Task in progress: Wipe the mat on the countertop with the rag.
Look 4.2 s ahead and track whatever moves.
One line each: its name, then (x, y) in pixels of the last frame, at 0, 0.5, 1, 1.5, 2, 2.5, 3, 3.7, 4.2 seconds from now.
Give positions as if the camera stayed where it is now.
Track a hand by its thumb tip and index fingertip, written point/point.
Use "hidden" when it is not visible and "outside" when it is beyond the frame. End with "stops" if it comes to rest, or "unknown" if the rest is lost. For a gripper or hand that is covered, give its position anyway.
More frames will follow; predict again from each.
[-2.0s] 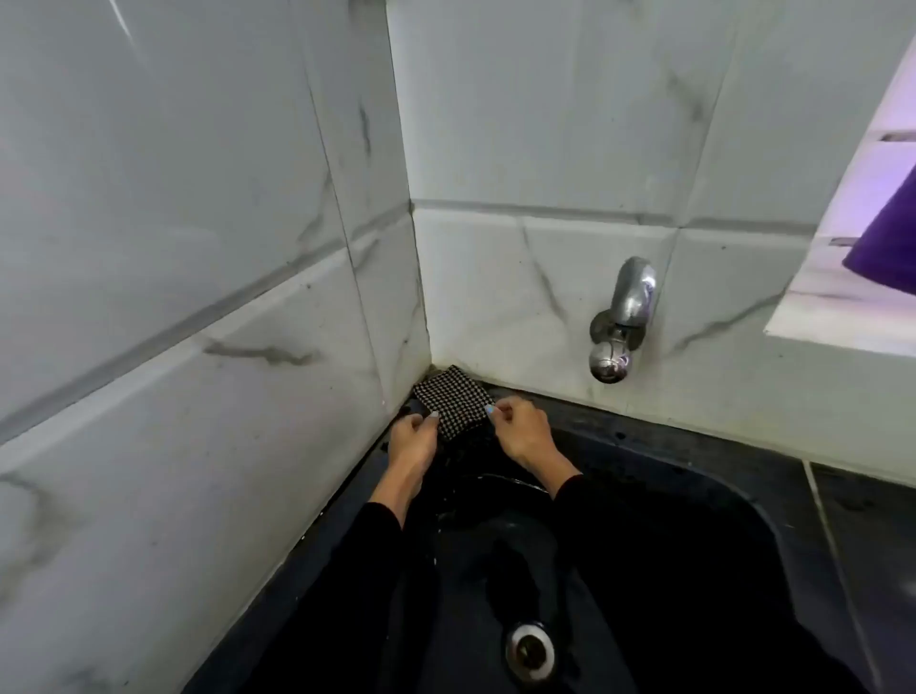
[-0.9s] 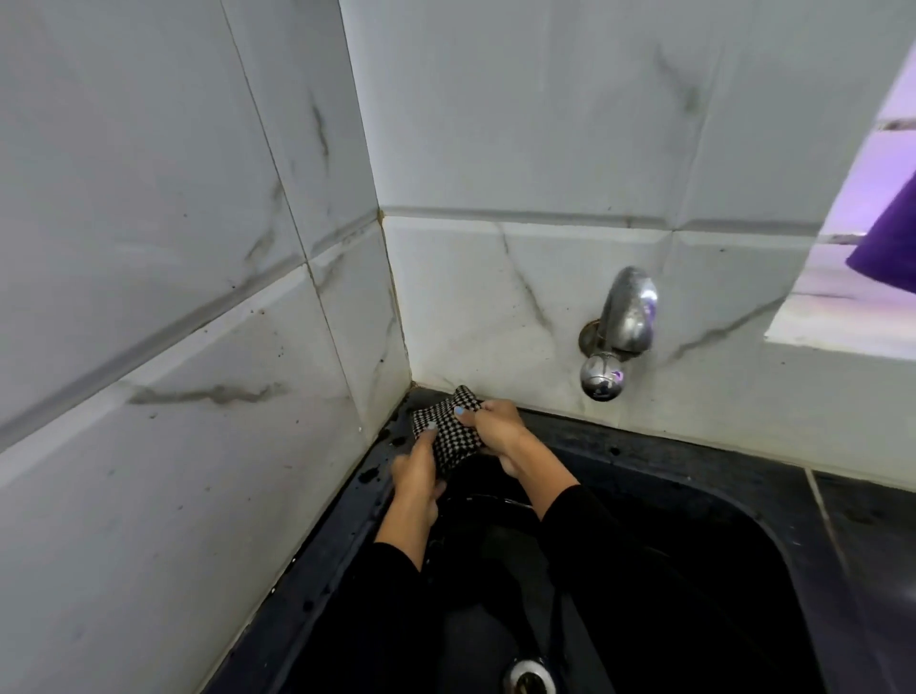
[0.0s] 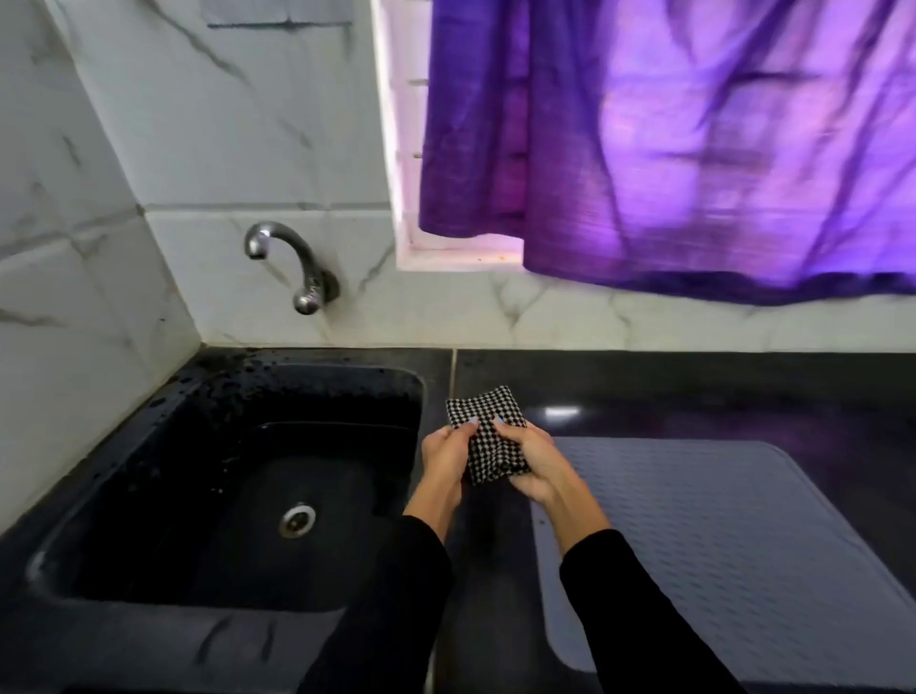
black-and-white checkered rag: (488, 434) (602, 433) (580, 485) (603, 426) (571, 471) (603, 455) (610, 456) (625, 465) (674, 444)
left hand: (477, 425)/(481, 429) (531, 500)/(520, 472) (544, 504)/(533, 465) (541, 487)/(530, 460) (547, 495)/(523, 459) (549, 493)/(523, 459) (542, 491)/(523, 459) (540, 490)/(522, 461) (546, 491)/(530, 460)
right hand: (490, 428)/(484, 420) (605, 471)/(603, 436) (575, 500)/(574, 475) (612, 448)/(606, 435) (575, 492)/(567, 461) (609, 473)/(605, 448) (624, 461)/(616, 450) (625, 491)/(618, 450) (686, 464)/(681, 448)

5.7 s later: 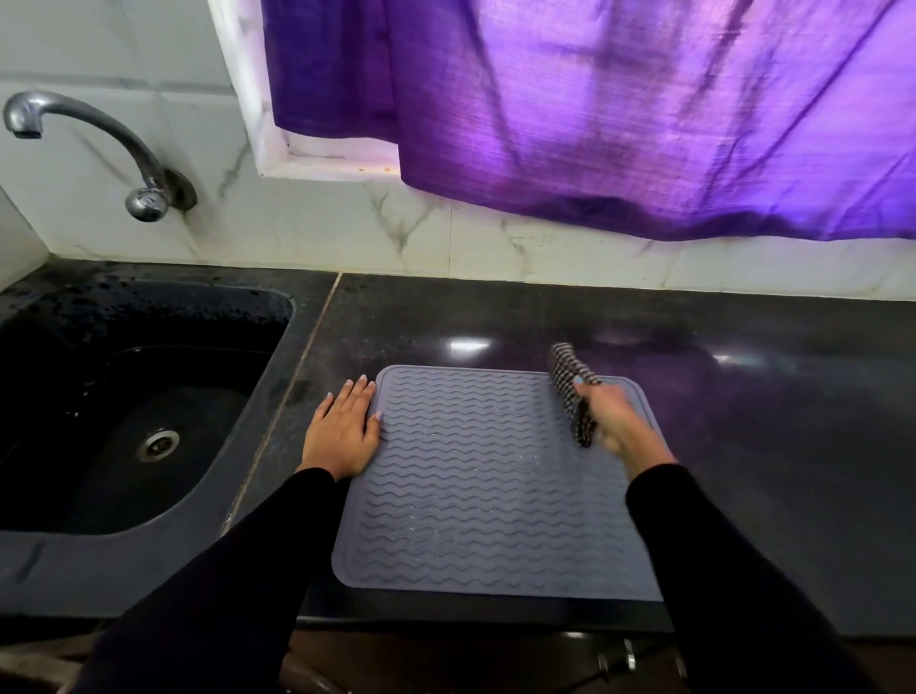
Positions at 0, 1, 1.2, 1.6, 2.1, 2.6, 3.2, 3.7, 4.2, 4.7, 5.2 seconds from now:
black-and-white checkered rag: (572, 392) (606, 355) (593, 405) (591, 411) (584, 405) (601, 416) (592, 456) (597, 433) (557, 462) (533, 477) (530, 470)
left hand: (377, 413)/(369, 382) (377, 413)/(368, 382) (377, 412)/(368, 381) (377, 412)/(368, 383) (376, 413)/(367, 383) (378, 414)/(367, 383) (372, 433)/(364, 400) stops
right hand: (573, 384)/(569, 393) (605, 380)/(610, 371) (557, 416)/(580, 403) (563, 412)/(584, 400) (593, 411)/(607, 412) (607, 430)/(611, 413) (564, 465)/(586, 437) (607, 435)/(599, 437) (551, 476)/(548, 456) (518, 491)/(524, 463) (511, 483)/(526, 462)

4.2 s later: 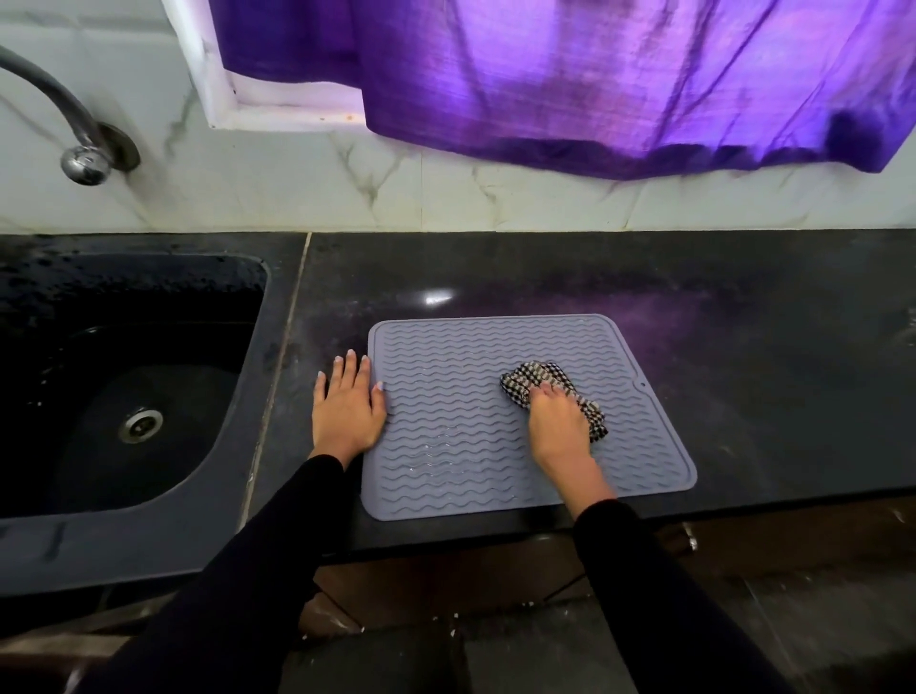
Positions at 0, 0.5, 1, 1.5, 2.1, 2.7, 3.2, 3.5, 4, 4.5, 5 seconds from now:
black-and-white checkered rag: (551, 392) (532, 407) (529, 401) (493, 409) (494, 395) (454, 423) (431, 445) (430, 442) (429, 455) (442, 470) (469, 465)
left hand: (377, 384)/(361, 356) (378, 383)/(362, 356) (377, 383)/(361, 357) (372, 382)/(363, 354) (371, 406)/(362, 371) (372, 424)/(373, 376) (373, 438)/(372, 387) stops
right hand: (548, 404)/(542, 388) (521, 420)/(522, 397) (514, 414)/(524, 394) (483, 432)/(479, 393) (492, 387)/(487, 396) (453, 438)/(444, 414) (413, 479)/(414, 425) (418, 477)/(407, 421) (436, 480)/(423, 446) (451, 468)/(442, 440) (454, 511)/(449, 478)

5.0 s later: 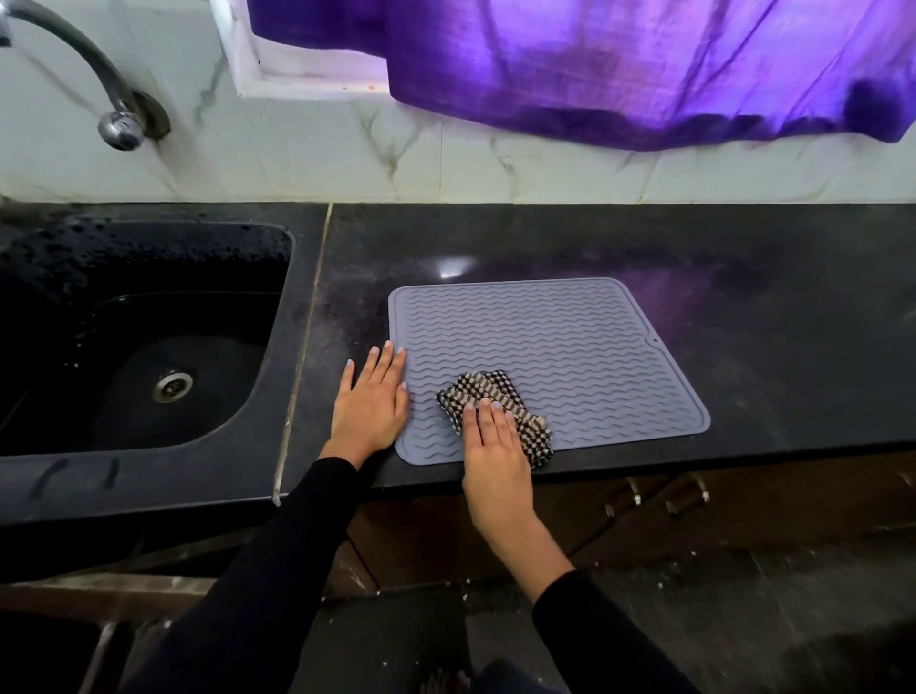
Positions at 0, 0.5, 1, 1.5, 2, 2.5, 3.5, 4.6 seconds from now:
black-and-white checkered rag: (494, 412) (552, 371) (537, 393) (628, 361) (597, 382) (600, 383) (616, 384) (660, 394)
right hand: (480, 453)/(474, 426) (569, 370)/(558, 355) (521, 438)/(525, 399) (637, 343)/(623, 363) (570, 400)/(573, 387) (575, 397)/(574, 368) (590, 397)/(604, 367) (651, 419)/(649, 380)

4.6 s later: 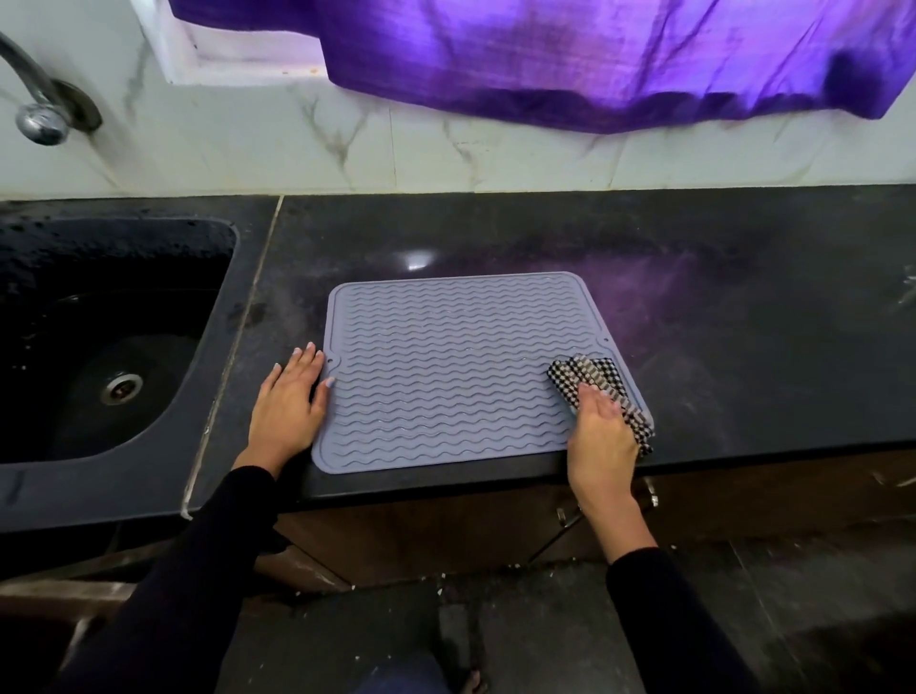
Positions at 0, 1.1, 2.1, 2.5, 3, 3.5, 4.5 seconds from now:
black-and-white checkered rag: (601, 396) (562, 357) (500, 343) (471, 342) (434, 280) (430, 304) (491, 278)
left hand: (328, 375)/(316, 349) (330, 376)/(321, 352) (330, 374)/(320, 354) (327, 337)/(327, 312) (330, 327)/(332, 305) (330, 326)/(334, 300) (330, 314)/(335, 298)
right hand: (591, 424)/(592, 381) (548, 380)/(553, 345) (501, 332)/(488, 328) (460, 358)/(458, 321) (455, 300)/(439, 275) (434, 309)/(418, 297) (495, 272)/(489, 257)

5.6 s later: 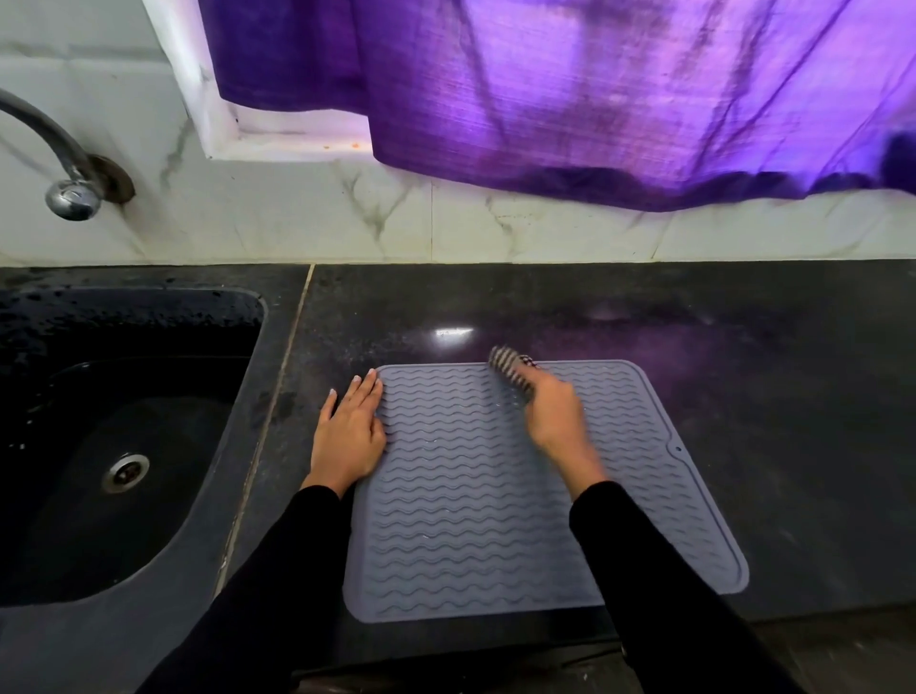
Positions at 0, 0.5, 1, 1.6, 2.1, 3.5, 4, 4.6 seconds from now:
black-and-white checkered rag: (514, 372) (550, 399) (574, 409) (613, 384) (572, 423) (603, 445) (608, 447) (641, 459)
right hand: (541, 398)/(520, 356) (560, 422)/(533, 384) (575, 424)/(558, 390) (630, 398)/(605, 370) (576, 441)/(556, 402) (587, 444)/(584, 405) (579, 450)/(586, 417) (597, 460)/(624, 429)

